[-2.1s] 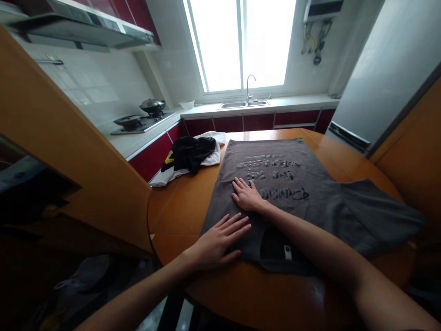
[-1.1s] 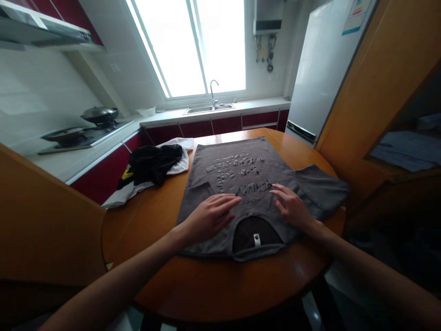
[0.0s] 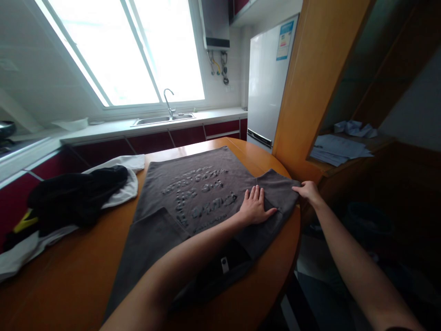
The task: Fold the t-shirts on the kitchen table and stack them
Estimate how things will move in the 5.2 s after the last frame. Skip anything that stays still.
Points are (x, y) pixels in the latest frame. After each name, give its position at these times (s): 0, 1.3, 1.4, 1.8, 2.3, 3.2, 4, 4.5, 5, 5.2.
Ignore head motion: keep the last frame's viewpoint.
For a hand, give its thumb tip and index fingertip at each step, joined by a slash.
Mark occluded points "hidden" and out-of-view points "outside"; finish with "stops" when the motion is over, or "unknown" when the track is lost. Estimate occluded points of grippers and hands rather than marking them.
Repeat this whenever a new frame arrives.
left hand: (278, 210)/(263, 189) (237, 201)/(241, 188) (236, 200)/(240, 190) (250, 192)/(252, 182) (224, 170)/(225, 163) (232, 211)/(237, 213) (232, 182)/(232, 183) (255, 192)/(255, 181) stops
right hand: (293, 187)/(298, 184) (250, 180)/(251, 180) (251, 178)/(250, 178) (256, 203)/(258, 189) (256, 181)/(256, 171) (252, 179)/(253, 181) (253, 190)/(251, 182) (254, 178)/(252, 170) (255, 189)/(254, 178) (255, 203)/(254, 190)

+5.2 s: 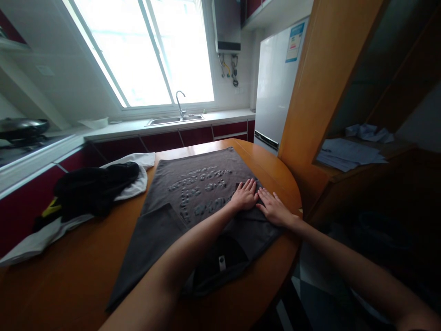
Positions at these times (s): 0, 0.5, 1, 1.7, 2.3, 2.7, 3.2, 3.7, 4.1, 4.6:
left hand: (259, 194)/(257, 183) (194, 184)/(195, 172) (172, 229)/(172, 215) (187, 248)/(192, 224) (190, 262)/(195, 232) (187, 298)/(198, 254) (129, 319)/(143, 299) (110, 322)/(127, 311) (176, 309)/(179, 285) (182, 279)/(188, 277)
right hand: (257, 204)/(257, 191) (249, 188)/(252, 177) (236, 200)/(239, 188) (234, 207)/(233, 194) (234, 212)/(232, 199) (243, 229)/(234, 213) (278, 239)/(267, 229) (284, 233)/(277, 228) (263, 256)/(257, 247) (251, 243)/(249, 246)

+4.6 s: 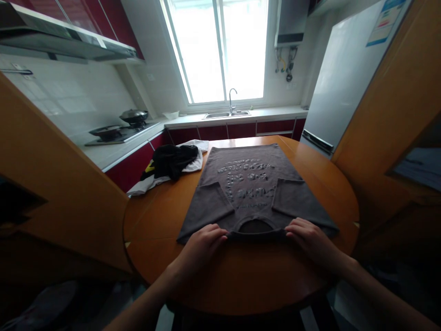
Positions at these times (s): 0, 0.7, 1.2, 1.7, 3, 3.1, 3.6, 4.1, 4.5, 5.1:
left hand: (226, 238)/(229, 239) (226, 227)/(228, 226) (213, 241)/(215, 242) (182, 247)/(191, 239) (173, 254)/(181, 257) (171, 257)/(179, 259) (180, 202)/(181, 206) (200, 190)/(199, 194) (196, 178)/(195, 180) (202, 170)/(201, 172)
right hand: (289, 233)/(285, 236) (282, 221)/(284, 223) (296, 232)/(296, 233) (328, 240)/(319, 231) (350, 250)/(338, 248) (355, 253)/(342, 250) (327, 194)/(324, 197) (297, 183)/(299, 188) (301, 169)/(302, 172) (292, 163)/(293, 166)

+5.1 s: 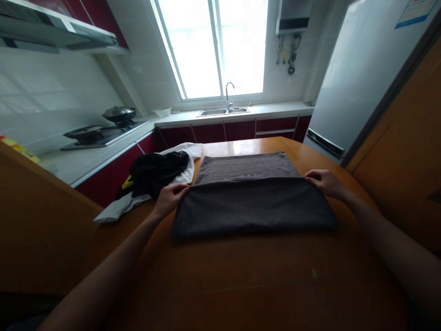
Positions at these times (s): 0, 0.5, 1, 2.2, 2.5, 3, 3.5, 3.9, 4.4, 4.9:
gray t-shirt with lettering: (248, 193) (248, 191) (247, 190) (247, 230) (247, 230) (247, 230) (248, 230) (249, 229) (248, 223) (249, 221)
left hand: (191, 190)/(190, 189) (197, 191)/(195, 192) (177, 224)/(176, 226) (221, 288)/(228, 257) (235, 296)/(240, 259) (185, 247)/(188, 229) (175, 231)/(171, 232) (171, 221)/(168, 222) (178, 221)/(176, 216) (250, 256)/(251, 230)
right hand: (304, 179)/(304, 182) (298, 181)/(298, 183) (325, 204)/(327, 211) (276, 277)/(271, 243) (275, 277)/(271, 242) (315, 229)/(317, 212) (320, 215)/(322, 219) (326, 205)/(327, 208) (315, 209)/(317, 207) (255, 245)/(255, 221)

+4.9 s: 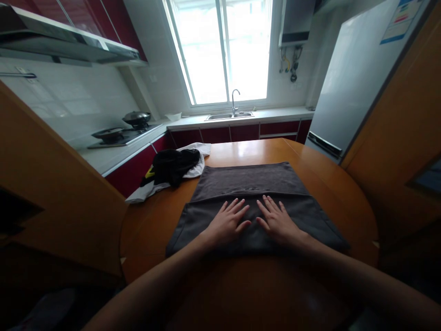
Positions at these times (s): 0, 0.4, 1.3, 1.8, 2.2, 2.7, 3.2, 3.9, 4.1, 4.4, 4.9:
gray t-shirt with lettering: (252, 202) (252, 202) (251, 206) (250, 208) (250, 208) (250, 208) (250, 208) (250, 208) (250, 208) (250, 208) (249, 218)
left hand: (252, 226)/(253, 209) (225, 216)/(225, 201) (175, 255)/(171, 245) (174, 259)/(169, 236) (228, 260)/(230, 236) (203, 262)/(202, 238) (185, 249)/(187, 229) (229, 211)/(232, 194) (247, 214)/(251, 194) (247, 216)/(250, 196) (209, 170)/(209, 167)
right hand: (256, 220)/(256, 203) (274, 214)/(274, 198) (345, 246)/(346, 250) (338, 242)/(338, 230) (261, 250)/(262, 222) (309, 241)/(311, 218) (316, 233)/(317, 216) (285, 208)/(282, 193) (263, 211)/(258, 194) (261, 215)/(254, 197) (286, 165)/(287, 163)

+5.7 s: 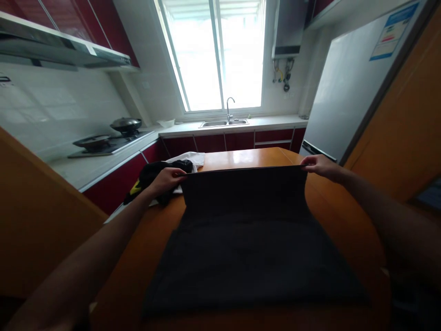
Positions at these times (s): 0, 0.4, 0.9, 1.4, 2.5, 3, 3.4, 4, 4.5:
gray t-shirt with lettering: (248, 234) (251, 256) (253, 258) (253, 257) (255, 265) stops
left hand: (190, 179)/(187, 177) (164, 225)/(165, 220) (155, 285)/(162, 276) (151, 301)/(161, 295) (253, 243)/(252, 221) (254, 242)/(251, 222) (254, 243)/(251, 221) (201, 247)/(203, 227) (150, 313)/(160, 297)
right hand: (300, 169)/(302, 168) (341, 216)/(340, 213) (356, 274)/(353, 269) (361, 287)/(359, 284) (255, 238)/(252, 219) (282, 226)/(285, 211) (307, 224)/(311, 212) (310, 229)/(312, 214) (354, 296)/(342, 280)

